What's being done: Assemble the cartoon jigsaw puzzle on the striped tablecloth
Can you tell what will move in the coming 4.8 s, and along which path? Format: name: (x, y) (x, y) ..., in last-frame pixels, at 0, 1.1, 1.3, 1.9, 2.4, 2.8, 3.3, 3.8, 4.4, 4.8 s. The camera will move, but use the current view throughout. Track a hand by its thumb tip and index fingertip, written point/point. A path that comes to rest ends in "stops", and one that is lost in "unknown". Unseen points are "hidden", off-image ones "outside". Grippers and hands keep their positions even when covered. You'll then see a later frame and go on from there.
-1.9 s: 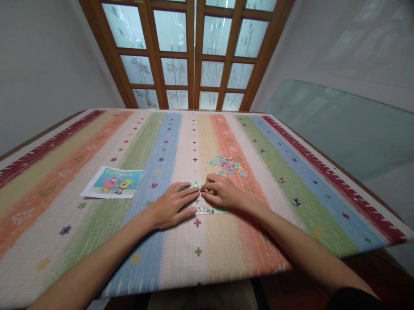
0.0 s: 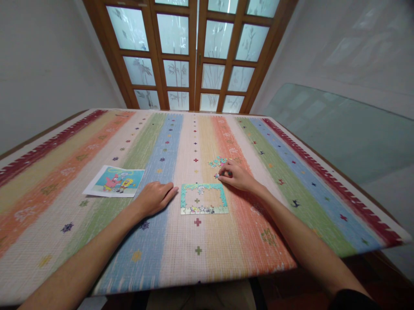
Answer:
small blue-white jigsaw piece: (217, 177) (212, 185) (213, 186) (211, 180) (210, 181) (211, 183) (208, 189) (201, 202) (202, 205) (203, 207)
left hand: (177, 190)/(169, 196) (179, 192)/(170, 199) (179, 191)/(170, 198) (178, 192)/(170, 199) (179, 192)/(169, 198) (178, 192)/(169, 198) (180, 192)/(170, 199) (190, 213)/(193, 210) (198, 223)/(199, 219) (198, 221)/(199, 217)
right hand: (219, 177)/(220, 178) (213, 184)/(211, 184) (211, 185)/(215, 184) (212, 184)/(210, 179) (211, 185)/(207, 181) (211, 180)/(209, 179) (209, 187)/(208, 183) (204, 201)/(198, 201) (203, 202)/(195, 200) (202, 201)/(196, 205)

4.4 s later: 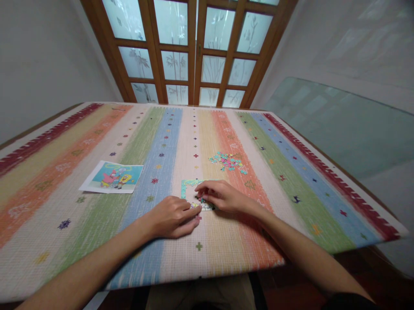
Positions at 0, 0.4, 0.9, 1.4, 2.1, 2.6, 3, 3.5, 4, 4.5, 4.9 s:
left hand: (198, 219)/(199, 215) (198, 217)/(199, 213) (198, 213)/(201, 206) (199, 211)/(199, 207) (192, 209)/(191, 197) (183, 213)/(185, 178) (182, 211)/(185, 177) stops
right hand: (204, 198)/(195, 196) (203, 197)/(196, 201) (207, 208)/(206, 208) (206, 210)/(210, 207) (224, 213)/(215, 189) (227, 213)/(215, 178) stops

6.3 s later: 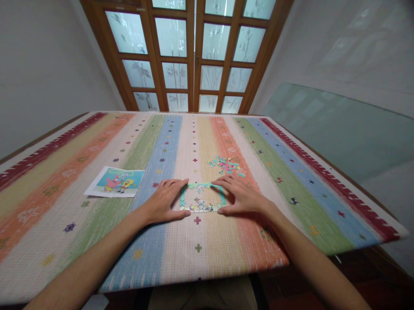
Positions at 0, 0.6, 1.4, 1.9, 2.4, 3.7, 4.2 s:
left hand: (188, 212)/(189, 182) (187, 204)/(189, 181) (178, 191)/(186, 182) (180, 193)/(186, 184) stops
right hand: (220, 211)/(210, 187) (219, 209)/(212, 185) (219, 177)/(216, 168) (220, 171)/(217, 166) (217, 166)/(214, 163) (214, 157)/(212, 157) (215, 167)/(212, 167)

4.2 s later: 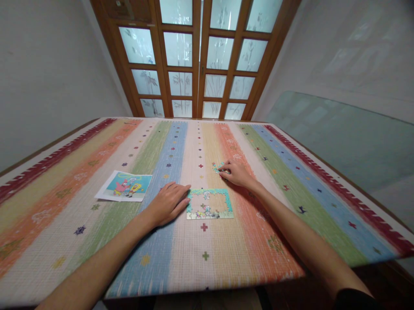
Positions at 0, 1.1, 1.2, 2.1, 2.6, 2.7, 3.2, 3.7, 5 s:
small turquoise jigsaw piece: hidden (219, 170) (219, 170) (217, 189) (213, 196) (211, 196) stops
right hand: (221, 173)/(218, 174) (220, 174)/(219, 174) (220, 174)/(219, 174) (217, 190)/(215, 192) (213, 194)/(212, 197) (212, 195)/(210, 197) (213, 194)/(213, 197) (214, 197)/(214, 196) (212, 199)/(214, 201)

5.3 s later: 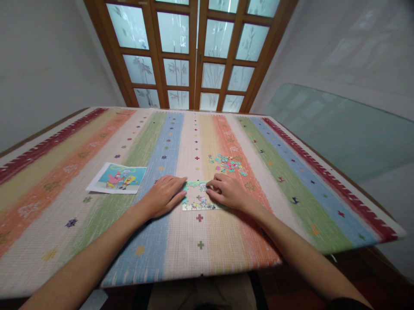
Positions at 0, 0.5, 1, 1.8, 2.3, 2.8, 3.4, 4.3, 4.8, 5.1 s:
left hand: (185, 194)/(188, 182) (185, 194)/(188, 182) (187, 201)/(190, 181) (189, 210)/(190, 180) stops
right hand: (209, 190)/(209, 192) (210, 192)/(208, 192) (221, 202)/(216, 179) (225, 210)/(219, 179) stops

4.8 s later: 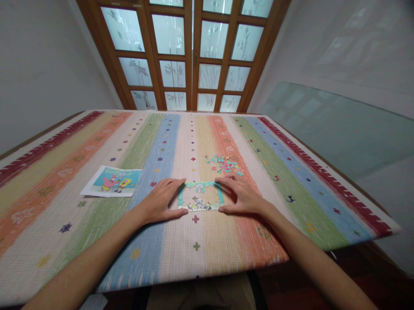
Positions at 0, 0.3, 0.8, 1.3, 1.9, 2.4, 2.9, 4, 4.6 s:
left hand: (186, 210)/(188, 181) (186, 210)/(187, 181) (184, 210)/(186, 181) (184, 211)/(185, 181) (184, 210)/(185, 181) (183, 210)/(184, 180) (183, 210)/(185, 180) (172, 189)/(178, 183) (173, 189)/(178, 183)
right hand: (221, 209)/(214, 181) (221, 210)/(213, 181) (222, 208)/(215, 182) (226, 203)/(218, 182) (226, 200)/(218, 187) (225, 199)/(217, 189) (224, 200)/(219, 193) (240, 176)/(238, 176) (238, 176)/(236, 176)

